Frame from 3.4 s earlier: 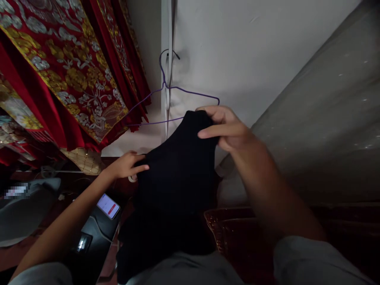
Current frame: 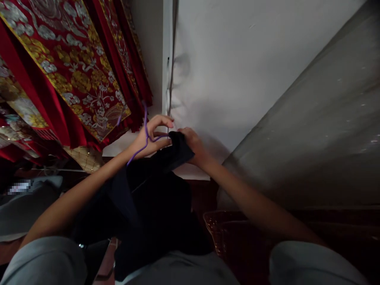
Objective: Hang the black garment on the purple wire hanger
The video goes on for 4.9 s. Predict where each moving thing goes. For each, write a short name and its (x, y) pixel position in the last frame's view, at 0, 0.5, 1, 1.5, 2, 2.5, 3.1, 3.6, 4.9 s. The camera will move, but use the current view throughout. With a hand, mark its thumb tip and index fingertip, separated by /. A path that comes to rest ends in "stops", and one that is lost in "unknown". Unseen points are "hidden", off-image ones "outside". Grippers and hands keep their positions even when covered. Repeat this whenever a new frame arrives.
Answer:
black garment: (151, 202) (165, 166) (160, 165) (163, 162) (164, 157) (164, 169) (164, 166) (166, 184) (161, 179)
purple wire hanger: (145, 142) (174, 90) (172, 96) stops
left hand: (174, 142)/(170, 131) (144, 150)/(143, 146) (149, 173)/(145, 167) (174, 182)/(173, 176) (167, 175)/(170, 176) (167, 144)/(169, 130) (130, 79)/(130, 79) (141, 147)/(139, 149) (130, 152)/(124, 157)
right hand: (173, 147)/(172, 134) (208, 120)/(215, 89) (170, 161)/(172, 161) (173, 169)/(181, 183) (172, 161)/(168, 166) (176, 105)/(178, 118) (171, 137)/(172, 142) (181, 149)/(182, 151) (188, 119)/(195, 125)

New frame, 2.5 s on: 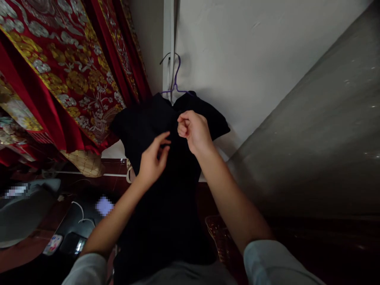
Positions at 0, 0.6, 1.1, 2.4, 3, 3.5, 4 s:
black garment: (166, 174) (166, 170) (168, 190) (162, 184) (162, 184) (182, 162) (175, 164)
purple wire hanger: (175, 91) (175, 91) (175, 91) (175, 91) (175, 91) (178, 84) (177, 90)
left hand: (169, 147)/(171, 133) (130, 79)/(130, 79) (142, 150)/(139, 152) (130, 155)/(124, 160) (141, 111)/(147, 106) (141, 109)/(143, 106) (145, 94)/(140, 99)
right hand: (179, 106)/(181, 120) (173, 139)/(174, 145) (184, 152)/(185, 154) (190, 121)/(198, 127) (187, 130)/(189, 132) unknown

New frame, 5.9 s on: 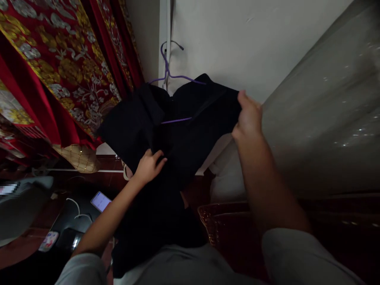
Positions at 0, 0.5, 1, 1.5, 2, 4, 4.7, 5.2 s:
black garment: (166, 158) (169, 156) (166, 157) (162, 157) (167, 164) (161, 171) (157, 195) (155, 183)
left hand: (167, 160)/(166, 157) (170, 176)/(154, 161) (168, 177)/(169, 180) (175, 181)/(175, 185) (169, 113)/(170, 106) (130, 136)/(125, 143) (155, 145)/(171, 150) (126, 153)/(125, 152)
right hand: (239, 91)/(225, 93) (166, 177)/(168, 172) (173, 172)/(171, 173) (174, 114)/(171, 118) (179, 105)/(175, 108) (169, 167)/(173, 169) (147, 173)/(154, 180) (176, 117)/(171, 113)

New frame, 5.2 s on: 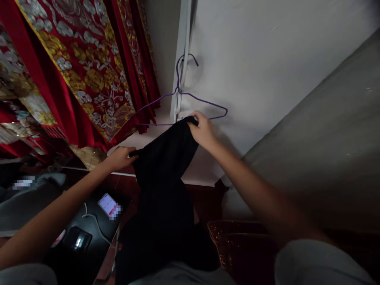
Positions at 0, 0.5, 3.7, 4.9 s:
black garment: (163, 190) (163, 187) (176, 166) (173, 165)
left hand: (136, 157)/(135, 156) (126, 144)/(136, 140) (153, 175)/(150, 171) (158, 184)/(153, 179)
right hand: (190, 124)/(185, 120) (200, 131)/(207, 135) (213, 132)/(217, 116) (190, 172)/(189, 181)

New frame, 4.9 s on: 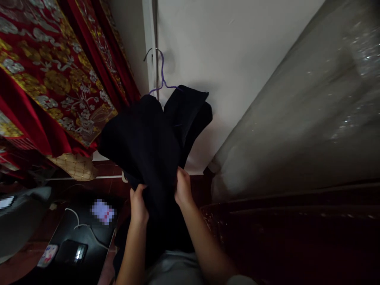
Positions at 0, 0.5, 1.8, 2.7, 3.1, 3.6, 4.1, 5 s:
black garment: (157, 162) (153, 159) (158, 172) (164, 175) (173, 170) (174, 172) (161, 205) (163, 199)
left hand: (145, 184)/(141, 179) (165, 178)/(164, 174) (141, 96)/(144, 95) (130, 125)/(130, 126) (137, 127)/(139, 127) (146, 151)/(146, 155) (169, 166)/(169, 172) (173, 179)/(172, 176)
right hand: (174, 167)/(174, 175) (167, 173)/(168, 180) (168, 131)/(170, 137) (175, 179)/(180, 186) (192, 184)/(199, 191) (186, 176)/(192, 184) (170, 181)/(178, 157) (192, 125)/(184, 122)

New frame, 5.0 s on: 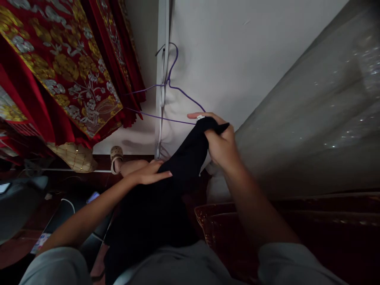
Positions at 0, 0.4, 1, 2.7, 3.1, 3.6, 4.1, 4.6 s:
black garment: (163, 194) (162, 192) (157, 185) (184, 164) (151, 185) (163, 152) (167, 159) (171, 161)
purple wire hanger: (166, 97) (166, 97) (166, 97) (169, 76) (134, 133) (154, 65) (165, 94) (165, 94)
left hand: (173, 176)/(172, 173) (161, 161)/(163, 166) (129, 144)/(121, 148) (147, 74)/(158, 85) (141, 141)/(146, 134) (127, 123)/(122, 117) (158, 134)/(153, 137) (157, 141)/(154, 143)
right hand: (199, 122)/(191, 119) (183, 114)/(178, 119) (191, 119)/(198, 126) unknown

